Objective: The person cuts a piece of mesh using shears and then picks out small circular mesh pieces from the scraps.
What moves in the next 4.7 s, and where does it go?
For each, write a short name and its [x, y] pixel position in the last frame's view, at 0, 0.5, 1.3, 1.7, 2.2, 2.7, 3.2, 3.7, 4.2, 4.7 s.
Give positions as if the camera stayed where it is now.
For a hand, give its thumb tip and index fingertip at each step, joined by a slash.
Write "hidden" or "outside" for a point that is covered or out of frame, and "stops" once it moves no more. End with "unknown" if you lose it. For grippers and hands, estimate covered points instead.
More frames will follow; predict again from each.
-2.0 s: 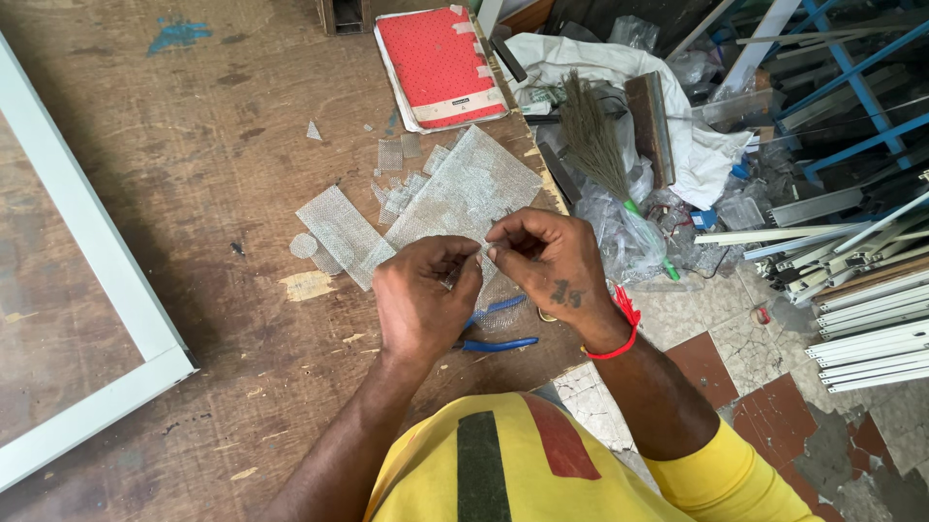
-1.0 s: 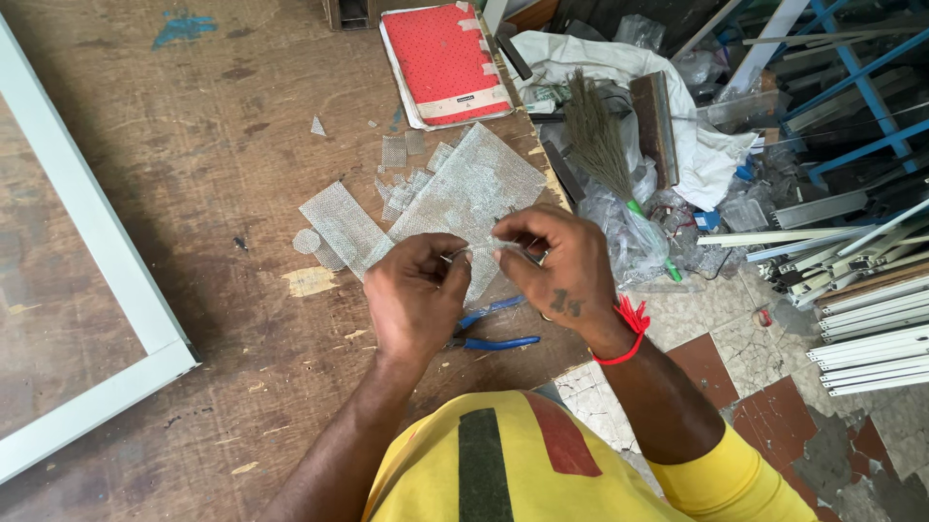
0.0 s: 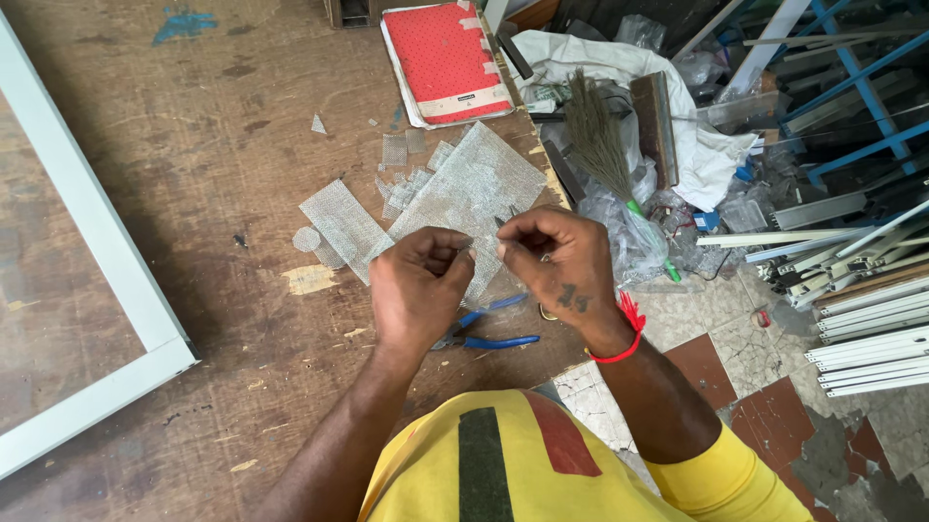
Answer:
large round wire mesh piece: [488, 265] [487, 264] [488, 265] [487, 269] [484, 262] [483, 263] [485, 260] [499, 256] [487, 268] [480, 247]
left hand: [466, 250]/[464, 241] [471, 252]/[472, 242] [465, 251]/[463, 233] [468, 258]/[470, 243] [467, 258]/[465, 248] [464, 254]/[465, 242] [473, 257]/[464, 229] [501, 302]/[463, 229] [458, 297]/[464, 244] [443, 272]/[464, 228]
right hand: [499, 246]/[501, 237] [496, 247]/[492, 236] [500, 245]/[497, 235] [498, 251]/[496, 242] [491, 256]/[489, 237] [490, 246]/[490, 237] [496, 245]/[492, 227] [511, 227]/[515, 214] [489, 249]/[490, 238] [506, 228]/[518, 224]

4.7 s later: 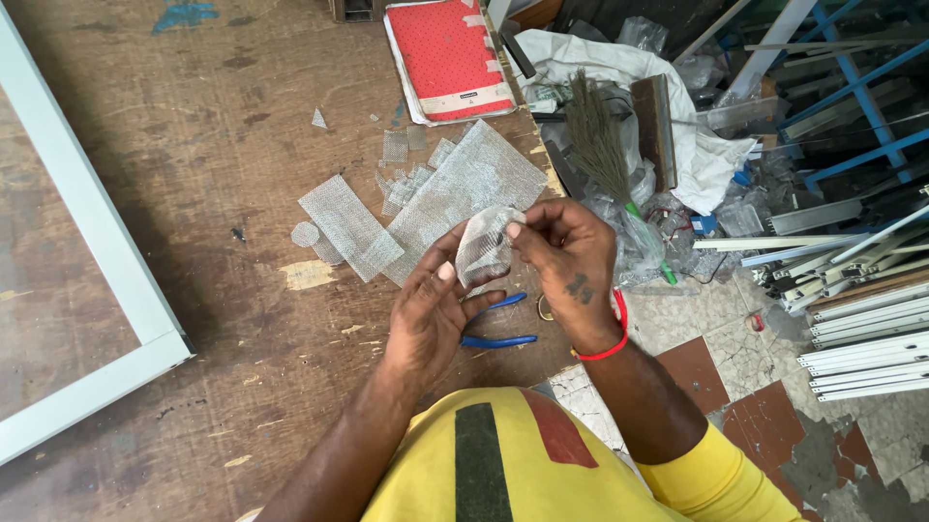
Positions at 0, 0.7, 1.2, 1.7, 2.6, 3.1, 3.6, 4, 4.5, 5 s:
large round wire mesh piece: [486, 245] [480, 263] [480, 242] [479, 253] [497, 246] [524, 226] [489, 250] [495, 262] stops
left hand: [449, 269]/[470, 226] [489, 285]/[459, 219] [465, 264]/[442, 219] [456, 266]/[471, 226] [412, 310]/[485, 216] [514, 289]/[462, 204] [479, 258]/[501, 255] [482, 269]/[475, 254] [484, 272]/[481, 249] [489, 260]/[488, 255]
right hand: [512, 227]/[524, 224] [514, 275]/[509, 238] [507, 281]/[497, 261] [492, 292]/[487, 264] [523, 280]/[503, 268] [543, 253]/[534, 239] [532, 260]/[539, 225] [512, 260]/[513, 243] [510, 257]/[510, 246] [511, 261]/[505, 250]

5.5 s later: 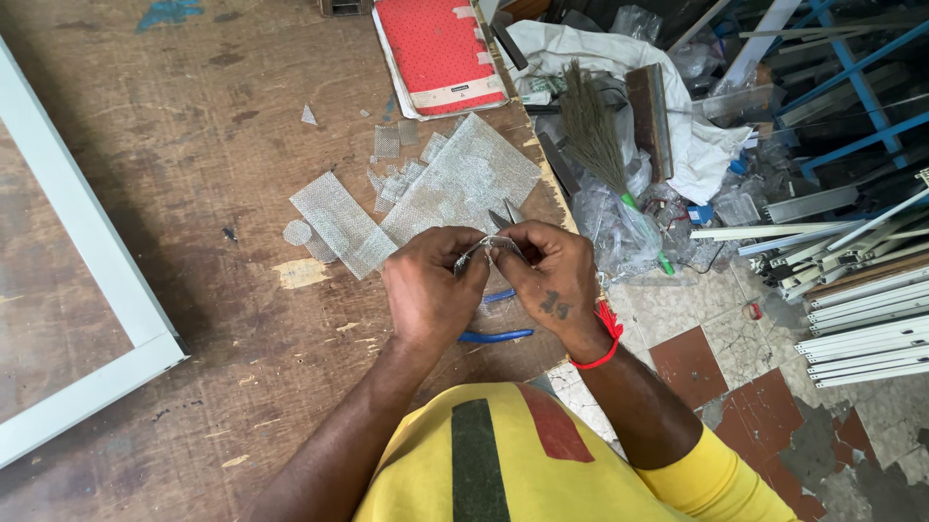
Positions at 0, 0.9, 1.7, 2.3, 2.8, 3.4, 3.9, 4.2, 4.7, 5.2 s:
left hand: [481, 249]/[478, 237] [472, 255]/[472, 246] [476, 253]/[476, 246] [482, 254]/[480, 245] [474, 249]/[475, 238] [464, 242]/[456, 225] [485, 265]/[477, 245] [480, 253]/[479, 235] [473, 243]/[469, 232] [480, 252]/[477, 243]

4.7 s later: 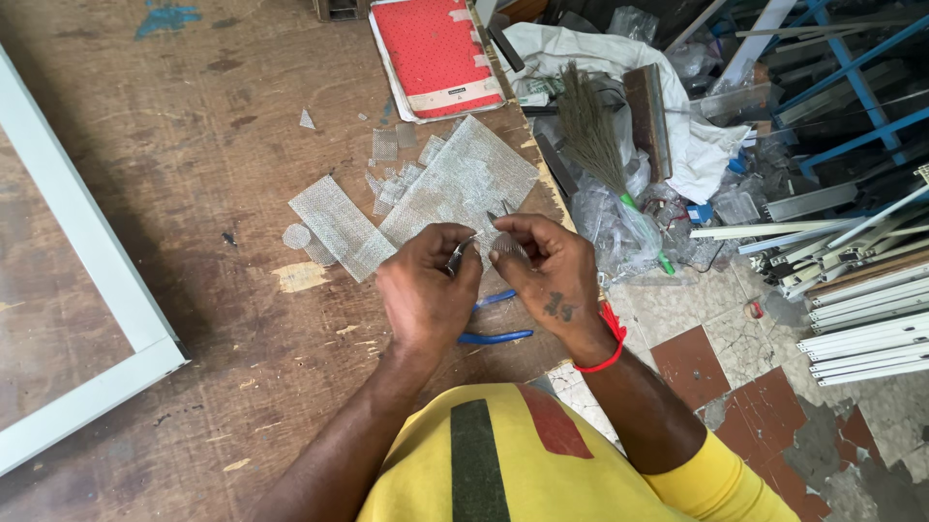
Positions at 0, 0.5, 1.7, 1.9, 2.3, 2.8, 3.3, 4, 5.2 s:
left hand: [469, 244]/[466, 233] [476, 253]/[473, 244] [475, 255]/[476, 245] [476, 259]/[475, 251] [474, 257]/[475, 237] [470, 248]/[468, 241] [466, 255]/[474, 246] stops
right hand: [496, 254]/[498, 228] [499, 252]/[495, 240] [500, 256]/[496, 243] [498, 255]/[494, 248] [503, 250]/[497, 237] [491, 249]/[494, 226] [505, 251]/[496, 240] stops

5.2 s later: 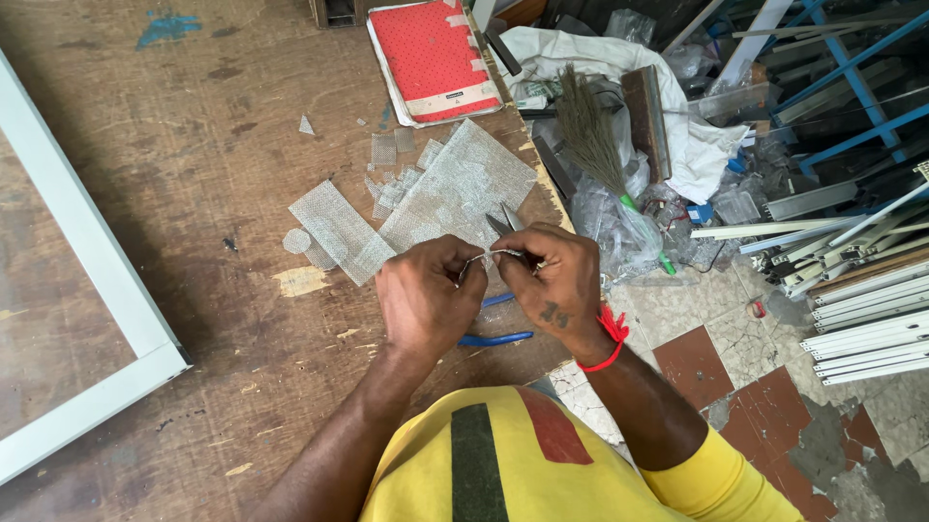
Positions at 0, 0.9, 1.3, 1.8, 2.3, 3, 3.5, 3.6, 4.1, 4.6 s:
left hand: [472, 264]/[473, 254] [469, 259]/[472, 248] [467, 256]/[459, 224] [473, 252]/[472, 243] [468, 254]/[464, 241] [469, 257]/[462, 236] [475, 258]/[475, 243] [474, 260]/[473, 247] [473, 250]/[468, 239] [476, 261]/[477, 255]
right hand: [501, 252]/[495, 242] [503, 253]/[497, 243] [498, 250]/[503, 238] [501, 250]/[498, 240] [497, 256]/[500, 234] [500, 253]/[499, 240] [502, 256]/[497, 240] [501, 256]/[498, 238] [500, 250]/[502, 220] [503, 252]/[500, 240]

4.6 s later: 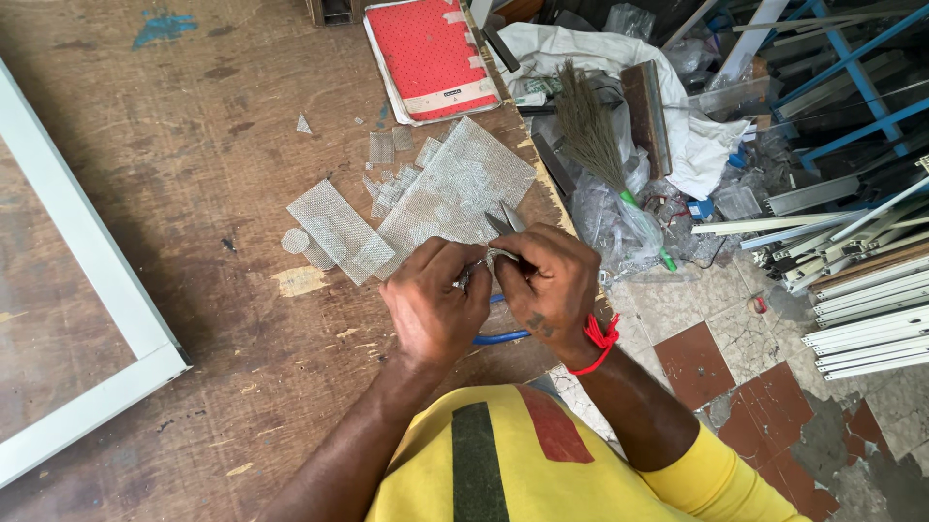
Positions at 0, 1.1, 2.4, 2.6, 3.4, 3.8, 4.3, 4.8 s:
left hand: [475, 259]/[475, 254] [474, 256]/[473, 240] [461, 251]/[460, 243] [466, 258]/[465, 237] [470, 251]/[467, 242] [473, 255]/[469, 241] [470, 256]/[469, 266] [476, 253]/[475, 250]

